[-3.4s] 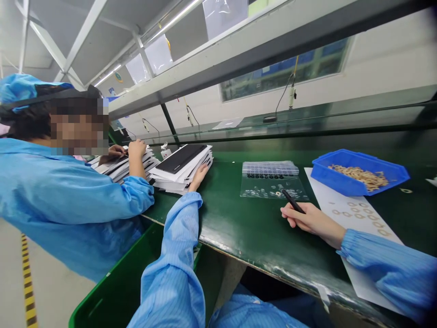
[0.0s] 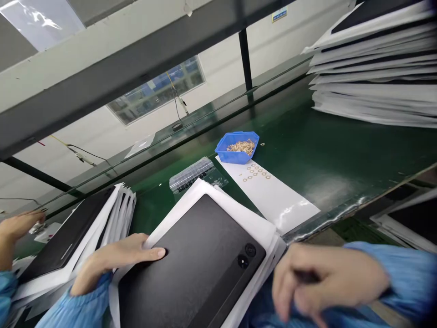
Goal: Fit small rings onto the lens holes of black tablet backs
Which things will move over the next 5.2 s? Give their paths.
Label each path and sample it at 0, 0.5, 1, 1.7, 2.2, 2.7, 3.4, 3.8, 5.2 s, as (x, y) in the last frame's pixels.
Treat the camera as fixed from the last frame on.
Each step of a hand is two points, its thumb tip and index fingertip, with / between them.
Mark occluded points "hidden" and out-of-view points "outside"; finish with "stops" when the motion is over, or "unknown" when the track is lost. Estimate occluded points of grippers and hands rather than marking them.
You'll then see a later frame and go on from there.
black tweezers: (309, 276) (263, 163) (262, 162) (259, 162) (266, 205) (268, 205) (275, 209) (289, 215) (257, 115)
black tablet back with white sheet: hidden (193, 249) (193, 249) (193, 249) (193, 249) (193, 249) (193, 249) (193, 249) (204, 259)
stack of black tablet backs with white sheets: hidden (199, 258) (199, 258) (199, 258) (199, 258) (199, 258) (199, 258) (199, 258) (214, 267)
small gold ring: hidden hidden (245, 180) (245, 178) (243, 237) (244, 236) (247, 238) (254, 242) hidden
right hand: (291, 299)/(277, 318) (247, 165)/(254, 169) (248, 164)/(255, 168) (248, 160)/(254, 166) (253, 202)/(261, 212) (254, 203)/(264, 211) (256, 216)/(261, 220) (277, 215)/(275, 215) (244, 121)/(248, 121)

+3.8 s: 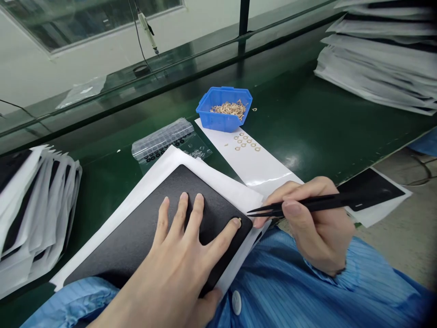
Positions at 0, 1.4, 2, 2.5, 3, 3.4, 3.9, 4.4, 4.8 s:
black tweezers: (307, 205) (280, 42) (218, 49) (163, 137) (147, 155) (147, 157) (145, 156) (199, 171) (251, 202)
black tablet back with white sheet: (163, 239) (181, 244) (185, 232) (165, 247) stops
stack of black tablet backs with white sheets: (171, 250) (192, 250) (195, 235) (173, 255) stops
small black lens ring: hidden hidden hidden hidden hidden hidden (148, 163) (192, 196) (240, 226)
left hand: (209, 276)/(238, 220) (184, 218)/(179, 165) (183, 228)/(182, 168) (166, 181)/(163, 169) (170, 183)/(167, 171) (170, 182)/(168, 171) (169, 181)/(164, 171) (165, 181)/(159, 163) (208, 280)/(230, 223)
right hand: (286, 202)/(286, 203) (255, 52)/(261, 54) (209, 61)/(211, 67) (162, 146)/(167, 144) (146, 163)/(146, 161) (146, 164)/(145, 160) (144, 164)/(144, 160) (190, 188)/(197, 191) (240, 221)/(248, 227)

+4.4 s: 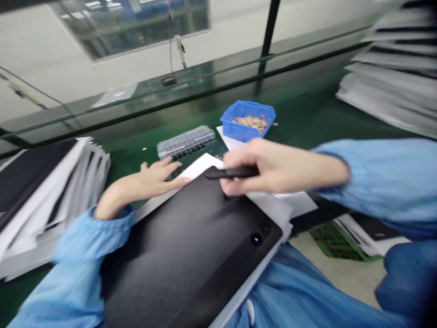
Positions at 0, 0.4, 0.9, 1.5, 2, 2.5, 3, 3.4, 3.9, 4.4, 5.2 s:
black tweezers: (234, 173) (279, 209) (278, 218) (377, 227) (344, 222) (342, 218) (333, 211) (326, 206) (326, 209) (247, 107) (224, 145)
black tablet back with white sheet: (188, 255) (188, 255) (188, 255) (188, 255) (188, 255) (188, 255) (188, 255) (188, 255) (188, 255) (208, 232) (215, 231)
small black lens ring: (226, 195) (265, 229) (262, 228) (272, 235) (268, 234) stops
left hand: (193, 180)/(183, 164) (232, 280)/(256, 227) (228, 279)/(252, 226) (251, 295)/(270, 231) (252, 300)/(275, 237) (251, 301)/(272, 238) (259, 303)/(270, 241) (264, 301)/(269, 237) (265, 296)/(254, 235) (227, 228)/(215, 172) (222, 197)/(207, 163)
right hand: (224, 187)/(229, 191) (268, 226)/(274, 233) (267, 224)/(281, 233) (348, 193)/(310, 225) (278, 218)/(286, 228) (274, 219)/(286, 229) (274, 219)/(288, 229) (279, 222)/(284, 219) (281, 224)/(291, 225) (226, 128)/(234, 131) (217, 157)/(233, 160)

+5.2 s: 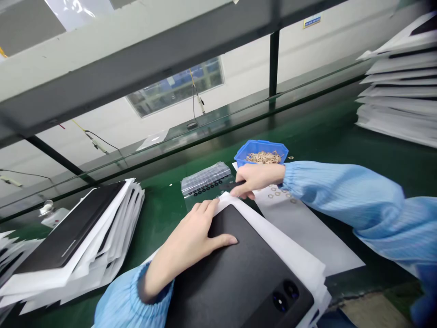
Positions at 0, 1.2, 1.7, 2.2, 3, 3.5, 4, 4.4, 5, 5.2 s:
black tweezers: (237, 184) (255, 133) (250, 136) (271, 166) (287, 176) (303, 194) (315, 217) stops
black tablet back with white sheet: (232, 278) hidden hidden (137, 197) stops
small gold ring: hidden hidden hidden hidden (269, 193) (282, 230) (287, 251) stops
right hand: (231, 196)/(247, 198) (236, 126)/(238, 148) (234, 132)/(246, 150) (255, 165)/(262, 174) (273, 179)/(279, 183) (284, 190)/(292, 201) (291, 218)/(300, 228) stops

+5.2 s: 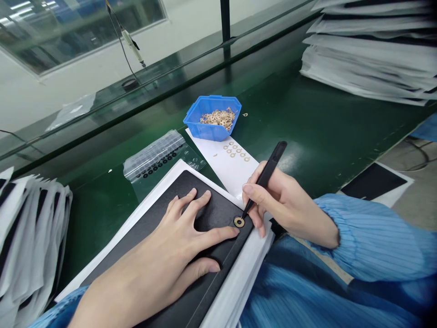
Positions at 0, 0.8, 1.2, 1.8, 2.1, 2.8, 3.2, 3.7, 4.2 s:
black tweezers: (265, 178) (284, 191) (295, 195) (289, 200) (276, 156) (245, 79) (276, 182) (275, 189) (272, 193)
left hand: (216, 257)/(238, 230) (236, 274)/(244, 220) (241, 275)/(238, 219) (238, 281)/(225, 212) (239, 279)/(226, 212) (235, 276)/(228, 208) (232, 266)/(228, 208) stops
right hand: (240, 186)/(252, 190) (250, 200)/(256, 207) (256, 206)/(262, 209) (256, 211)/(262, 219) (241, 180)/(253, 178) (228, 94)/(236, 97) (249, 187)/(259, 186) (247, 188)/(259, 192) (243, 195)/(253, 199)

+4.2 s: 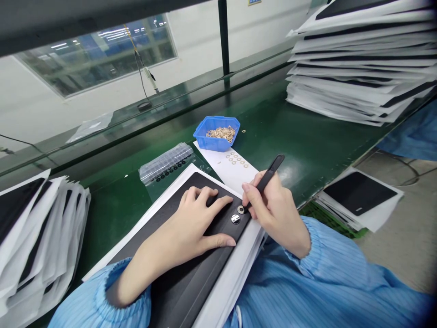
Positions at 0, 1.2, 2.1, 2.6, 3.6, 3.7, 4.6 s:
black tweezers: (264, 181) (259, 166) (180, 174) (160, 176) (154, 157) (166, 153) (254, 193)
small gold ring: (240, 210) (236, 200) hidden hidden hidden hidden hidden
small black lens ring: hidden hidden hidden (158, 182) (152, 169) (166, 173) (240, 209)
left hand: (239, 243)/(233, 200) (239, 243)/(234, 200) (230, 227)/(224, 186) (187, 186)/(179, 195) (185, 189)/(182, 194) (183, 194)/(186, 191) (185, 188)/(182, 192)
right hand: (244, 184)/(251, 187) (239, 169)/(249, 168) (184, 137)/(192, 140) (156, 184)/(157, 181) (154, 168)/(155, 170) (169, 171)/(171, 173) (243, 206)/(249, 209)

